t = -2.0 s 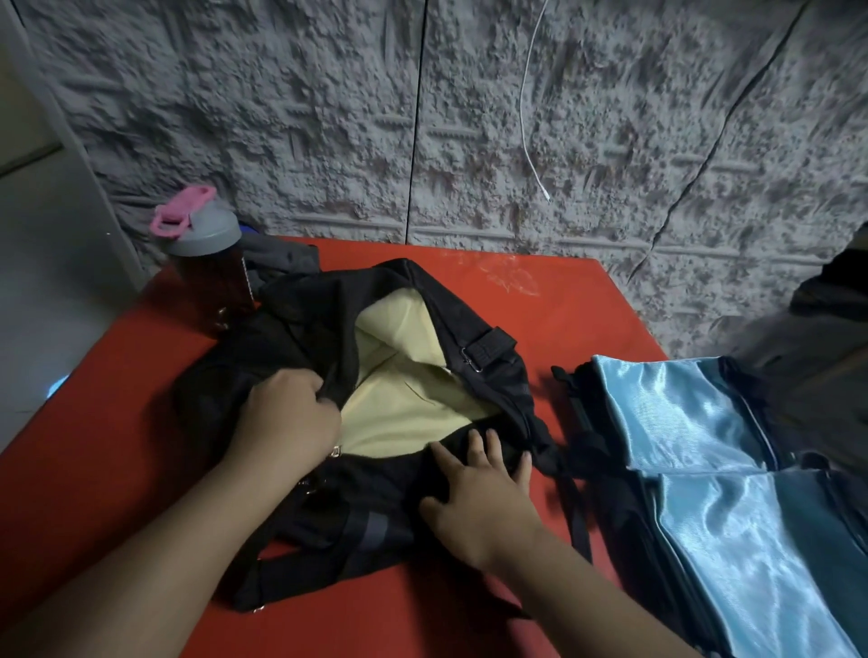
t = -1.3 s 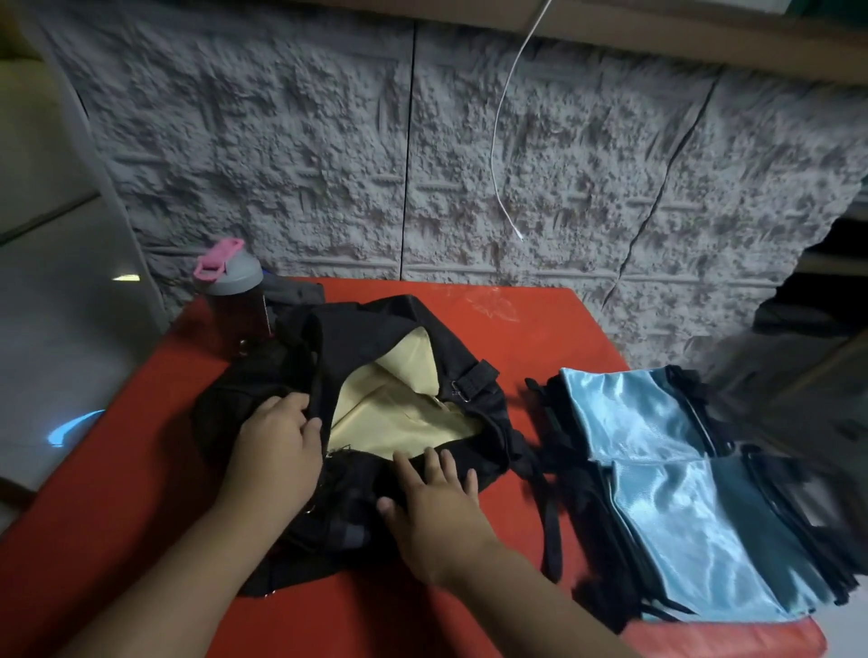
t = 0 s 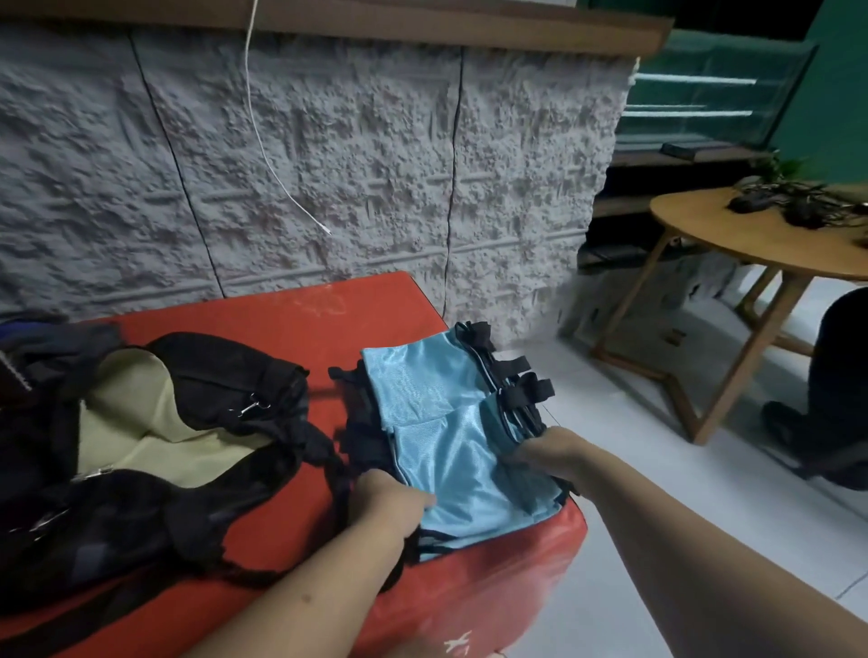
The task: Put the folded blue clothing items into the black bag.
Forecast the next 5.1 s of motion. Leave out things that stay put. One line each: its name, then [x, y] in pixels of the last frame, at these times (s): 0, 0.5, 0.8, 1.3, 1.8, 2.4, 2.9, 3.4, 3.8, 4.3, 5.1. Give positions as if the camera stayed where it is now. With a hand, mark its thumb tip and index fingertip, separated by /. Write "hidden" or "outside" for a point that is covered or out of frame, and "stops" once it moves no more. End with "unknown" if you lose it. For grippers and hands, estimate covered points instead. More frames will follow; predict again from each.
black duffel bag: [142, 461] [142, 461] [142, 461] [142, 461] [142, 461] [125, 469] [163, 466] [183, 489] [182, 496] [159, 496] [161, 499]
larger folded blue clothing stack: [464, 472] [441, 489] [429, 488] [404, 488] [398, 496] [407, 482] [317, 443] [152, 425] [154, 477] [145, 434] [97, 419]
left hand: [436, 500]/[408, 498] [408, 511]/[392, 511] [388, 485]/[381, 496] [300, 424]/[363, 475] [296, 442]/[339, 469] [201, 454]/[207, 458] [97, 449]/[104, 431] [61, 484]/[68, 492] [26, 474]/[68, 450] [43, 487]/[59, 396] outside
right hand: [503, 464]/[520, 464] [477, 480]/[495, 481] [461, 488]/[476, 478] [329, 478]/[451, 445] [348, 524]/[445, 442] [386, 500]/[418, 463] [253, 462]/[315, 438] [98, 451]/[166, 400] [110, 512]/[159, 448] [119, 449]/[149, 409] [55, 439]/[107, 417]

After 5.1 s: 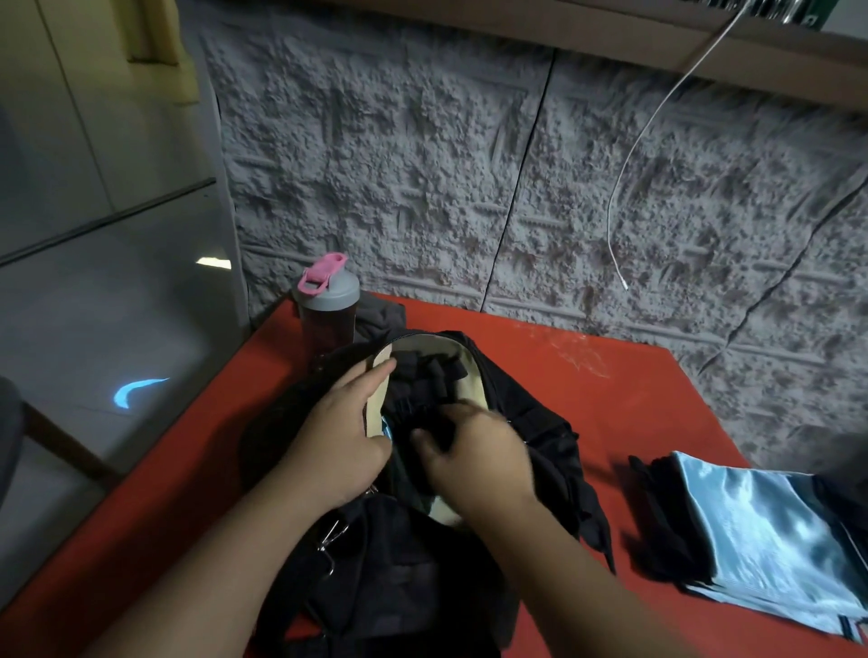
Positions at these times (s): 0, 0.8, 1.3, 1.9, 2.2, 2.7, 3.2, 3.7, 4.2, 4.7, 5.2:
black duffel bag: [414, 502] [421, 487] [380, 458] [380, 458] [380, 458] [380, 458] [380, 458] [380, 458] [380, 458] [390, 465] [405, 471]
smaller folded blue clothing stack: [759, 540] [759, 540] [759, 540] [729, 531] [730, 561] outside outside outside [719, 640] [725, 559] [456, 445]
left hand: [375, 444]/[396, 360] [411, 476]/[423, 406] [707, 633]/[706, 583] [701, 524]/[639, 492] [683, 564]/[652, 541] outside/[647, 652] [662, 647]/[644, 650] [644, 534]/[695, 656] [649, 605]/[670, 637] [423, 523]/[401, 494] [396, 532]/[395, 525]
right hand: [416, 435]/[442, 424] [538, 447]/[532, 419] [826, 570]/[831, 556] [770, 544]/[794, 559] [763, 569]/[798, 579] outside outside/[763, 654] [634, 647]/[740, 609] [708, 640]/[737, 620] [686, 546]/[752, 541] [449, 463]/[485, 431]

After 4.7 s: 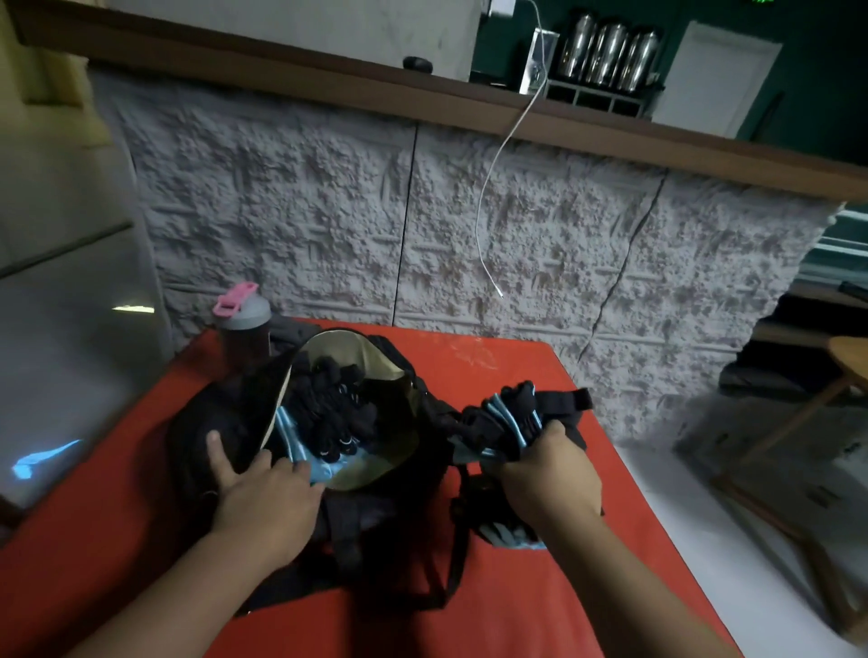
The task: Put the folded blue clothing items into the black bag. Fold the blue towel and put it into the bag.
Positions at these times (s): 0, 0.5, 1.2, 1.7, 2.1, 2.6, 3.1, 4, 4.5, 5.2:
black duffel bag: [312, 461] [324, 462] [330, 471] [336, 482] [376, 449] [420, 436] [422, 421] [438, 401] stops
smaller folded blue clothing stack: [515, 459] [342, 415] [325, 419] [427, 379] stops
blue and gray towel: [292, 332] [292, 332] [292, 332] [292, 332] [292, 332] [292, 332] [292, 332] [292, 332] [295, 343] [280, 401]
left hand: [318, 474]/[305, 462] [296, 482]/[299, 482] [323, 495]/[320, 484] [280, 451]/[242, 445] [240, 415]/[226, 427] [313, 356]/[310, 360] [347, 354]/[341, 352] [250, 399]/[249, 379] [253, 380]/[249, 360] [306, 473]/[319, 438]
right hand: [495, 456]/[534, 446] [338, 429]/[365, 403] [307, 463]/[334, 439] [416, 396]/[421, 400] [488, 377]/[493, 382] [549, 383]/[545, 378] [536, 376]/[546, 372] [264, 384]/[275, 367] [278, 386]/[283, 370] [317, 471]/[295, 466]

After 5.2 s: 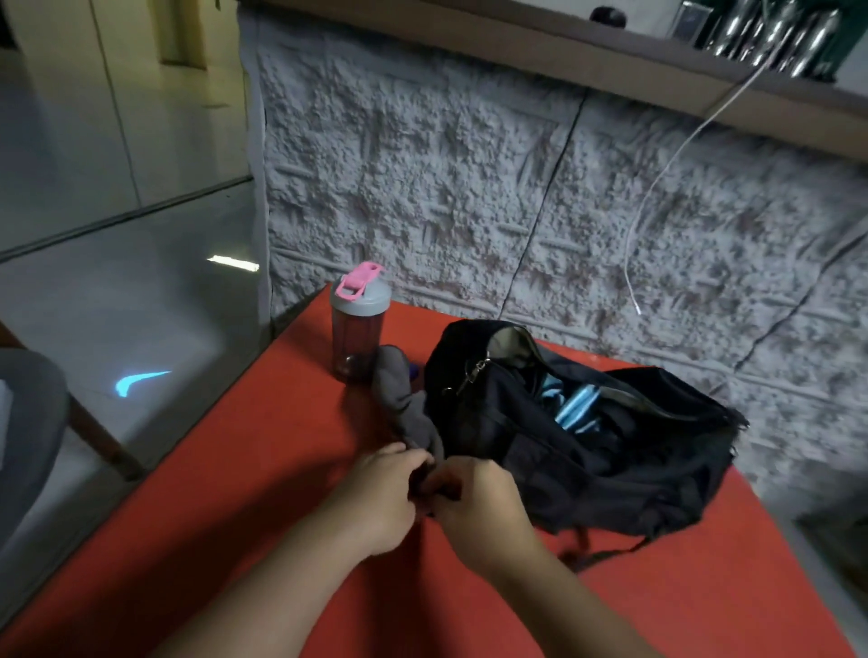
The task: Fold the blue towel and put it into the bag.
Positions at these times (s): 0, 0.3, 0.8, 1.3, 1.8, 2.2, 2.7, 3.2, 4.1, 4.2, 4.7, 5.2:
blue and gray towel: [410, 414] [435, 532] [534, 648] outside [505, 581] [511, 617] [514, 607] [518, 615] [516, 630] [515, 634] [506, 630] [503, 650]
left hand: [423, 502]/[438, 460] [414, 572]/[424, 558] [416, 532]/[437, 527] [419, 579]/[408, 572] [386, 448]/[402, 448] [357, 507]/[387, 502] [373, 585]/[392, 584] [375, 559]/[379, 558] [360, 636]/[349, 630] [371, 652]/[345, 638] [480, 620]/[500, 550] outside/[525, 587]
right hand: [441, 506]/[417, 496] [517, 617]/[497, 621] [660, 614]/[636, 599] [654, 561]/[656, 574] [686, 535]/[682, 549] [664, 636]/[663, 624] outside [673, 655]/[664, 653] outside outside [555, 629]/[558, 559] [648, 644]/[677, 636]

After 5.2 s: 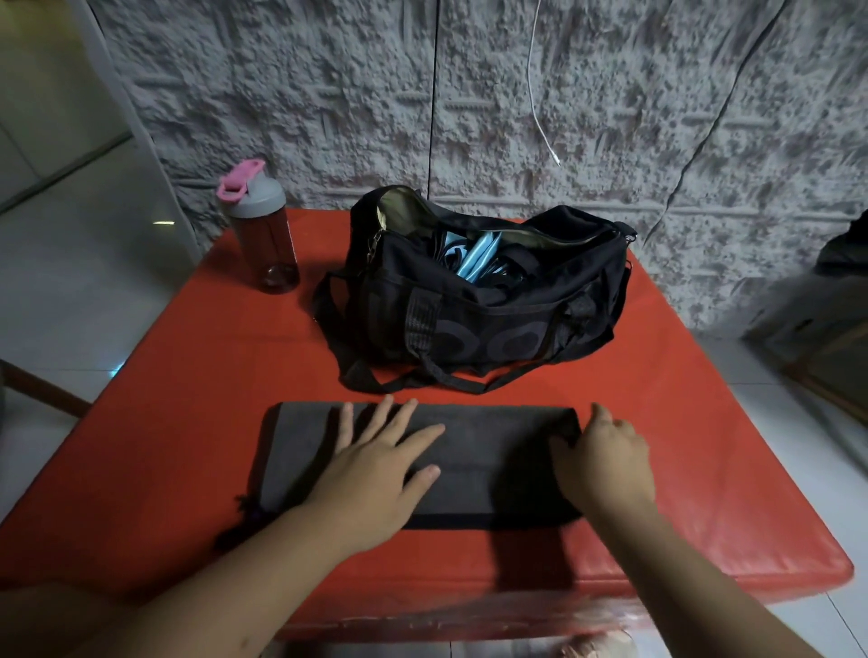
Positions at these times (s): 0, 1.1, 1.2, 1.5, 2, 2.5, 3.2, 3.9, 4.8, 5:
blue and gray towel: [427, 464] [397, 454] [386, 456] [381, 462] [371, 474] [397, 469] [366, 463] [381, 443] [488, 267] [492, 278]
left hand: [438, 464]/[443, 415] [292, 446]/[298, 422] [289, 431]/[297, 425] [318, 435]/[309, 431] [306, 436]/[303, 395] [399, 480]/[409, 430] [359, 415]/[346, 398] [333, 443]/[339, 434] [448, 275]/[451, 280] [451, 290]/[453, 293]
right hand: [557, 437]/[586, 427] [346, 437]/[352, 434] [327, 444]/[332, 442] [296, 467]/[307, 462] [400, 462]/[418, 410] [461, 450]/[477, 455] [325, 520]/[338, 476] [414, 462]/[431, 453] [524, 273]/[531, 286] [523, 285]/[540, 287]

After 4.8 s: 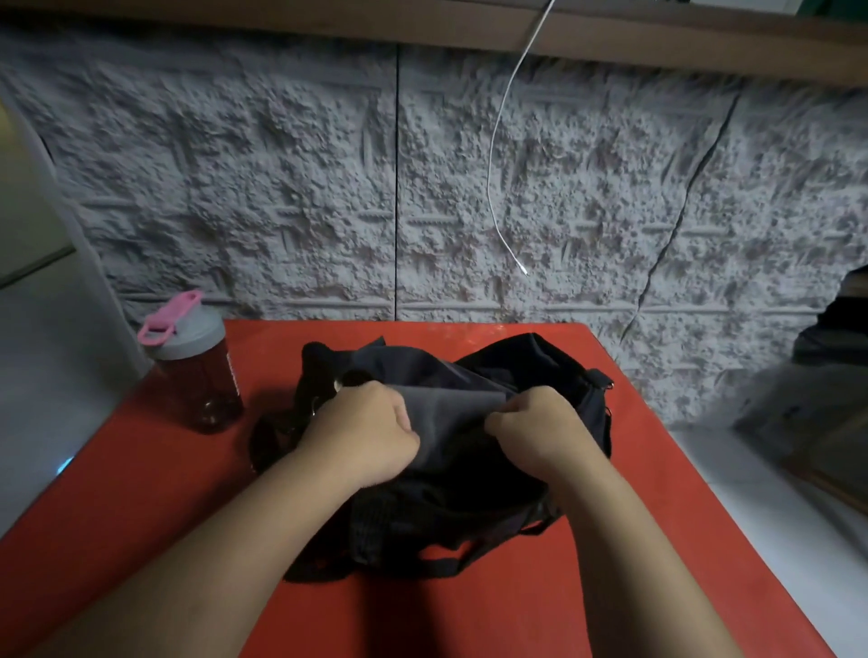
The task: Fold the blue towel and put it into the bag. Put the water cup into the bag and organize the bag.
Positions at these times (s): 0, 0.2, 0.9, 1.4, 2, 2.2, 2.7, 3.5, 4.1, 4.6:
black duffel bag: [441, 468] [441, 468] [441, 468] [440, 463] [427, 512] [411, 549] [374, 551] [275, 537] [352, 546] [326, 562]
blue and gray towel: [450, 427] [456, 440] [441, 403] [397, 499] stops
water cup with pink and gray lid: [194, 364] [194, 364] [194, 364] [194, 364] [194, 364] [194, 364] [194, 364] [191, 370] [184, 389] [242, 405]
left hand: [404, 433]/[407, 439] [408, 453]/[410, 458] [407, 416]/[412, 404] [362, 431]/[343, 408] [314, 474]/[312, 404] [328, 503]/[311, 445] [176, 478]/[186, 463] [197, 522]/[214, 509] [273, 507]/[260, 513] [239, 492]/[225, 524]
right hand: [495, 424]/[504, 441] [495, 437]/[514, 444] [459, 454]/[473, 390] [486, 414]/[506, 407] [495, 454]/[513, 417] [470, 496]/[510, 454] [244, 442]/[252, 415] [131, 370]/[174, 322] [145, 382]/[189, 314] [196, 398]/[254, 320]

